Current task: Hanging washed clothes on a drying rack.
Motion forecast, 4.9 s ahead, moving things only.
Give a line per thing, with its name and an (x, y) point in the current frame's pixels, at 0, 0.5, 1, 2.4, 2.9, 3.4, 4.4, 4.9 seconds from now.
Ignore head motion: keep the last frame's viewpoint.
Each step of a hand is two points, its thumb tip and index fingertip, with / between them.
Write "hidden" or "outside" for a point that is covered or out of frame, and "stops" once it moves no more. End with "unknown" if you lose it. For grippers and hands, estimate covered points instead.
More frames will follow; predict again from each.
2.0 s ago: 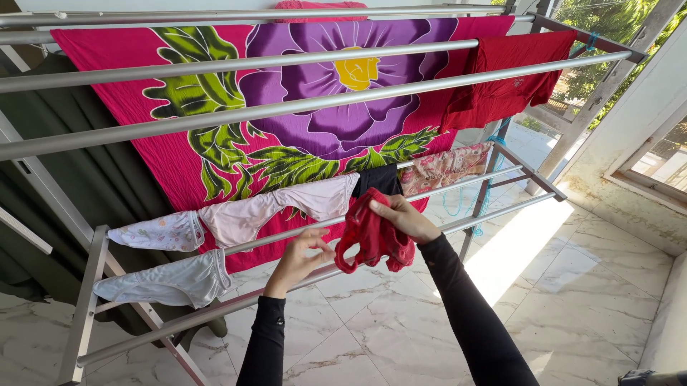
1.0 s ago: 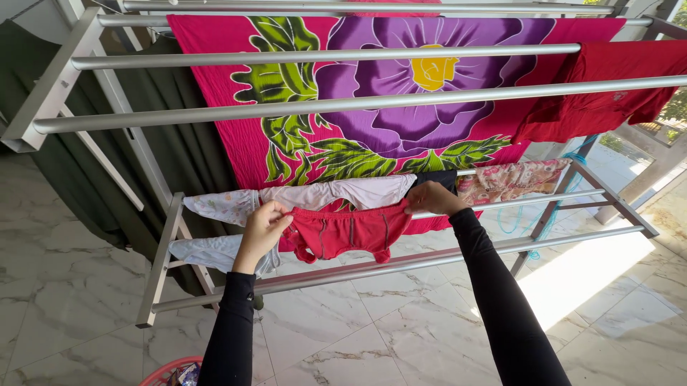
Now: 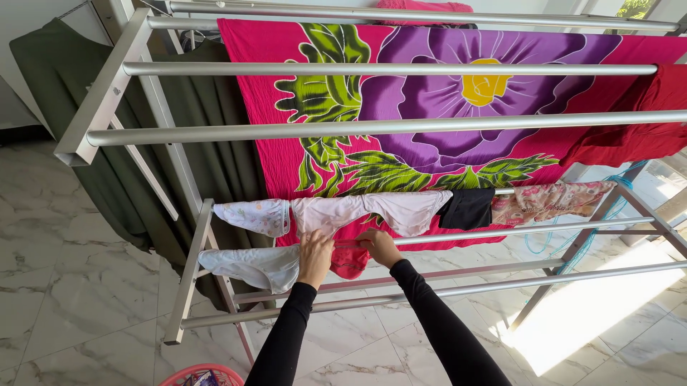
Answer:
small red garment: (349, 255) (355, 272) stops
multicolored patterned shorts: hidden hidden hidden hidden hidden hidden (133, 384) outside
left hand: (333, 246)/(332, 242) (309, 268)/(308, 261) outside unknown
right hand: (362, 241)/(356, 237) (354, 260)/(348, 252) (281, 313)/(274, 299) unknown

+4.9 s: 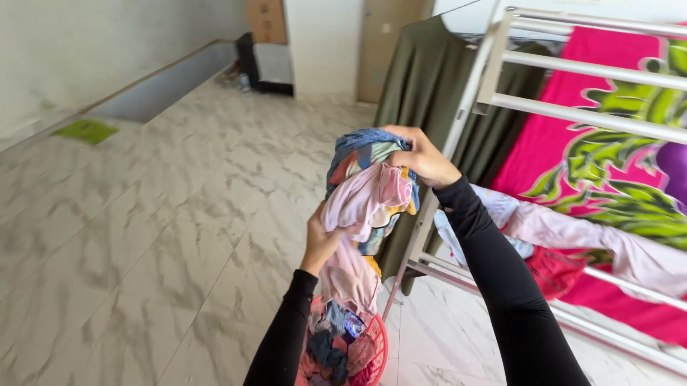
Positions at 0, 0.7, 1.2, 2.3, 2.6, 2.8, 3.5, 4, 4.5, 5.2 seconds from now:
multicolored patterned shorts: (370, 198) (381, 275) (468, 264) (560, 324) (513, 323) (490, 327) outside (628, 343) (595, 346) outside
light pink T-shirt: (360, 220) (359, 249) (420, 229) (455, 265) (432, 259) (431, 257) (430, 262) (406, 271) stops
bundle of yellow and blue clothes: (367, 193) (352, 288) (388, 256) (439, 291) (446, 288) (445, 286) (437, 307) (425, 297) (432, 293) (432, 293)
left hand: (350, 228)/(338, 201) (362, 206)/(370, 205) (414, 212)/(419, 187) (488, 278)/(476, 266) (489, 281)/(475, 269) (488, 278)/(477, 267) (479, 260)/(487, 260) (431, 271)/(425, 234) (569, 333)/(574, 323) outside/(668, 367)
right hand: (391, 164)/(373, 147) (428, 255)/(403, 247) (529, 239)/(534, 235) (571, 329)/(580, 318) (522, 319)/(531, 302) (530, 310)/(538, 309) outside outside outside outside

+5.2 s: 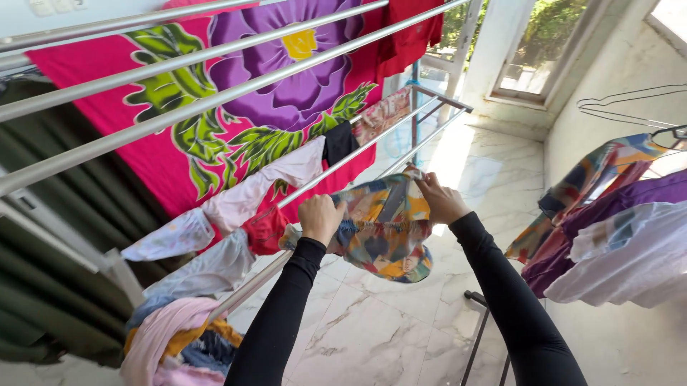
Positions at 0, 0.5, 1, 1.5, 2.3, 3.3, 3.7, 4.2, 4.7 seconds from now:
multicolored patterned shorts: (381, 227) (452, 222) (441, 240) (451, 233) (451, 226) (438, 151) (419, 62) outside (235, 73)
left hand: (343, 203)/(326, 212) (425, 228)/(428, 222) (422, 189)/(434, 191) (419, 167)/(421, 168) (393, 137)/(399, 142) (498, 38)/(498, 37) outside outside outside
right hand: (429, 210)/(419, 175) (493, 164)/(497, 145) (530, 177)/(524, 177) (525, 201)/(525, 197) (549, 179)/(538, 175) (448, 149)/(444, 143) (484, 51)/(473, 41) outside outside

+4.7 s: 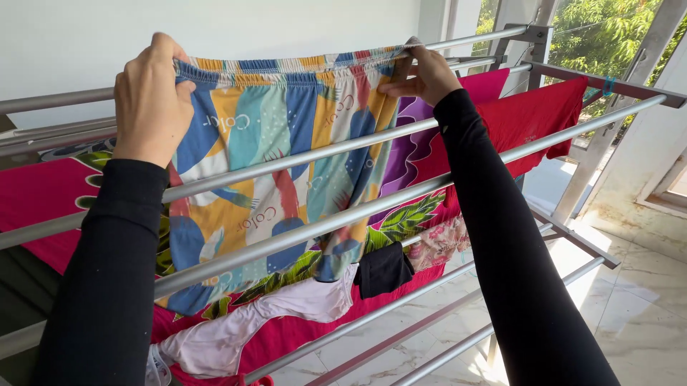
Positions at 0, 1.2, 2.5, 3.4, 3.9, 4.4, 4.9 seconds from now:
multicolored patterned shorts: (279, 166) (363, 185) (397, 175) (328, 179) stops
left hand: (191, 83)/(180, 63) (306, 196)/(292, 190) (277, 188)/(261, 166) outside outside outside outside
right hand: (412, 46)/(398, 53) (469, 152)/(460, 141) (484, 104)/(482, 97) outside outside outside outside

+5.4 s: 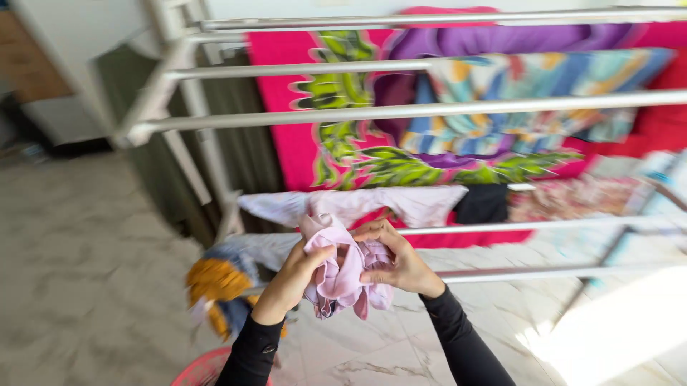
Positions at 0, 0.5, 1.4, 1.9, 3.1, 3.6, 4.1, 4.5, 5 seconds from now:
light pink T-shirt: (343, 268) (500, 304) (625, 335) (655, 319) (645, 289) (657, 276) outside outside (651, 275)
left hand: (326, 245)/(335, 236) (460, 267)/(451, 253) (633, 270)/(635, 263) (614, 239)/(640, 242) (620, 203)/(657, 193) (640, 185)/outside (669, 160)/outside (665, 141)/(672, 141) (621, 160)/(630, 171)
right hand: (365, 268)/(359, 240) (553, 272)/(545, 259) outside outside outside outside outside outside outside

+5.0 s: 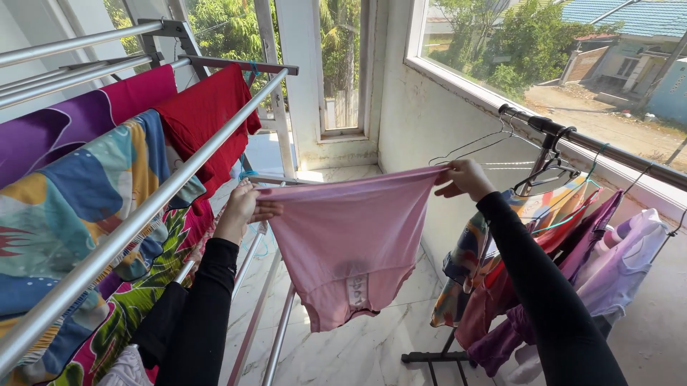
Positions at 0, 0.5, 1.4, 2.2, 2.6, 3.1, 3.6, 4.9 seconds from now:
light pink T-shirt: (349, 244) (332, 197) (242, 153) (234, 159) (241, 145) (252, 124) (266, 112) hidden
left hand: (255, 194)/(268, 195) (292, 215)/(292, 211) (200, 134)/(179, 145) (204, 126)/(185, 128) (210, 108)/(198, 110) (220, 109)/(207, 94) (225, 151)/(230, 116) unknown
right hand: (446, 169)/(439, 169) (349, 196)/(364, 172) (234, 68)/(234, 76) (233, 68)/(238, 65) (251, 80)/(252, 63) (260, 67)/(259, 56) (281, 78)/(272, 64) outside

